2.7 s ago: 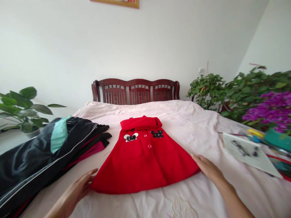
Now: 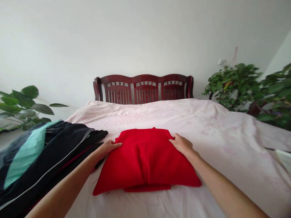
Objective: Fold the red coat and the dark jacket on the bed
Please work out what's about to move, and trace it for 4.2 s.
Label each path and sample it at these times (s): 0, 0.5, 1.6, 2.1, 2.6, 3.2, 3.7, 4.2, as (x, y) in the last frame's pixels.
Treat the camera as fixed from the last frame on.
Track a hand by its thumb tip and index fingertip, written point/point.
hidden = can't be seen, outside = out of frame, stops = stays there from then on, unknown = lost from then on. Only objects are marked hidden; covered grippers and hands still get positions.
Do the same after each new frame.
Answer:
red coat: (146, 159) (146, 160) (155, 162) (153, 163) (153, 159) stops
right hand: (169, 140)/(171, 138) (169, 140)/(169, 139) (181, 147)/(175, 138) (172, 160)/(166, 153) (169, 185)/(164, 184) (166, 176)/(171, 177) (169, 190)/(168, 184) (170, 207)/(170, 201)

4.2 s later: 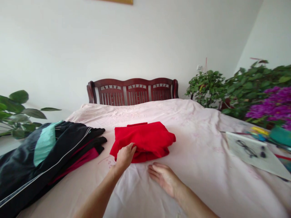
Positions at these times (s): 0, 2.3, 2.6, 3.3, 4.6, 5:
red coat: (142, 141) hidden (194, 124) stops
dark jacket with mint panels: (43, 157) (43, 157) (43, 157) (43, 157) (1, 189) (11, 186)
left hand: (136, 146)/(136, 148) (118, 164)/(120, 157) (121, 165)/(122, 156) (103, 175)/(104, 164) (38, 182)/(33, 172) (51, 171)/(53, 162)

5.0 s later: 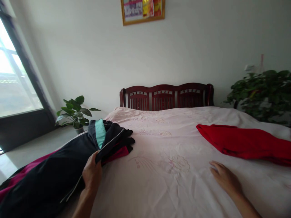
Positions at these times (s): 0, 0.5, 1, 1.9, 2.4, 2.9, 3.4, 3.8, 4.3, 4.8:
dark jacket with mint panels: (75, 160) (139, 175) (147, 174) (176, 164) (174, 170) (172, 175) (219, 169) (155, 158) (159, 159) (154, 163)
magenta and black garment: (116, 153) (116, 153) (116, 153) (77, 156) (87, 148) stops
left hand: (100, 157)/(100, 151) (153, 215)/(161, 195) unknown
right hand: (212, 167)/(209, 163) (212, 168)/(209, 164) (164, 165)/(165, 155) (193, 162)/(192, 156) (193, 156)/(189, 154) (184, 160)/(179, 164) (240, 118)/(236, 121) (172, 133)/(169, 132) (202, 161)/(191, 152) (211, 185)/(200, 176)

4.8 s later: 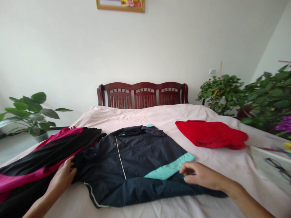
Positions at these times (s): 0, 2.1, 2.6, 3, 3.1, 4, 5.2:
dark jacket with mint panels: (136, 165) (148, 169) (147, 167) (146, 170) (145, 170) (145, 168) (148, 172)
left hand: (76, 165)/(77, 156) (104, 159)/(103, 157) unknown

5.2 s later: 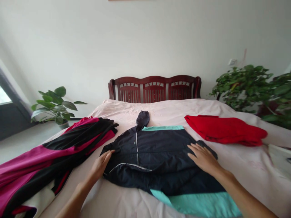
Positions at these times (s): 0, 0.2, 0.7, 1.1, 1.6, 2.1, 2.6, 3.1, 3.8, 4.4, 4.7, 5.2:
left hand: (112, 154)/(115, 151) (110, 162)/(114, 159) (122, 169)/(125, 167) (123, 168)/(124, 168) (123, 168)/(124, 168) (122, 168)/(124, 168) (122, 168)/(124, 168) (149, 177)/(149, 172) (142, 160)/(144, 162) (129, 160)/(129, 160) (126, 165)/(122, 173) (121, 183)/(120, 174)
right hand: (190, 153)/(188, 146) (195, 161)/(194, 154) (195, 163)/(194, 155) (195, 162)/(194, 155) (195, 162)/(194, 155) (202, 166)/(194, 156) (203, 160)/(197, 154) (166, 172)/(156, 159) (234, 203)/(218, 191) (199, 160)/(201, 160) (199, 158)/(201, 160) (200, 158)/(198, 154)

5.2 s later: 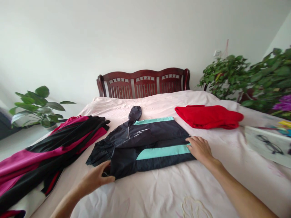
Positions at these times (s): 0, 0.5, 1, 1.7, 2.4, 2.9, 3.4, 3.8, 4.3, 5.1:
left hand: (114, 175)/(114, 167) (112, 163)/(108, 173) (115, 166)/(114, 165) (113, 166)/(113, 167) (108, 168)/(110, 166) (108, 168)/(111, 167) (108, 166)/(109, 164) (105, 167)/(109, 165) (105, 167)/(108, 169) (106, 168)/(109, 170)
right hand: (188, 144)/(186, 141) (172, 152)/(171, 143) (167, 136)/(160, 130) (168, 126)/(164, 126) (198, 151)/(188, 147) (202, 159)/(192, 155) (203, 161)/(193, 157) stops

